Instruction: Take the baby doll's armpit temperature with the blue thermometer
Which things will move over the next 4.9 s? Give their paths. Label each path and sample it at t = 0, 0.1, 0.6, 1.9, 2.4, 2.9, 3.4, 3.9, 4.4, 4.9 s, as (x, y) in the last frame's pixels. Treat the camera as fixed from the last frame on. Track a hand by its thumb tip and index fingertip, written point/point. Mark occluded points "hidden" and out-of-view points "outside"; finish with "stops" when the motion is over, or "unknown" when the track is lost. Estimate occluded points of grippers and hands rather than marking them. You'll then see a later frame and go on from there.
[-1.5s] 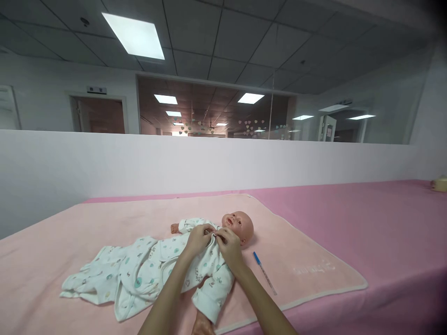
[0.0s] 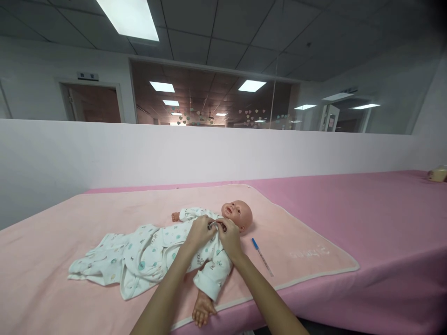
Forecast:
left hand: (214, 226)/(217, 226) (213, 225)/(217, 225) (213, 223)/(218, 225) (207, 225)/(208, 213) (201, 233)/(202, 225) (199, 232)/(201, 221) (199, 232)/(203, 227) (197, 234)/(203, 225) (196, 233)/(202, 231) (193, 233)/(198, 230)
right hand: (221, 224)/(215, 223) (221, 224)/(216, 224) (221, 223)/(217, 224) (219, 226)/(215, 226) (206, 228)/(202, 228) stops

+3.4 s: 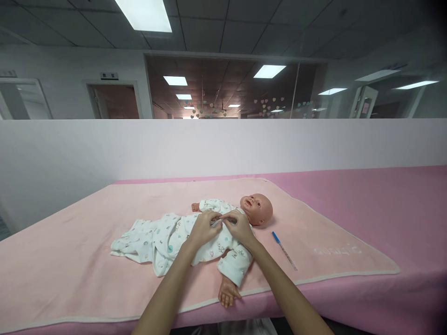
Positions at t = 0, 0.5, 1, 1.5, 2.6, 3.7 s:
left hand: (220, 223)/(223, 218) (218, 224)/(223, 217) (217, 224)/(223, 222) (214, 224)/(219, 220) (204, 230)/(207, 220) (202, 230)/(206, 218)

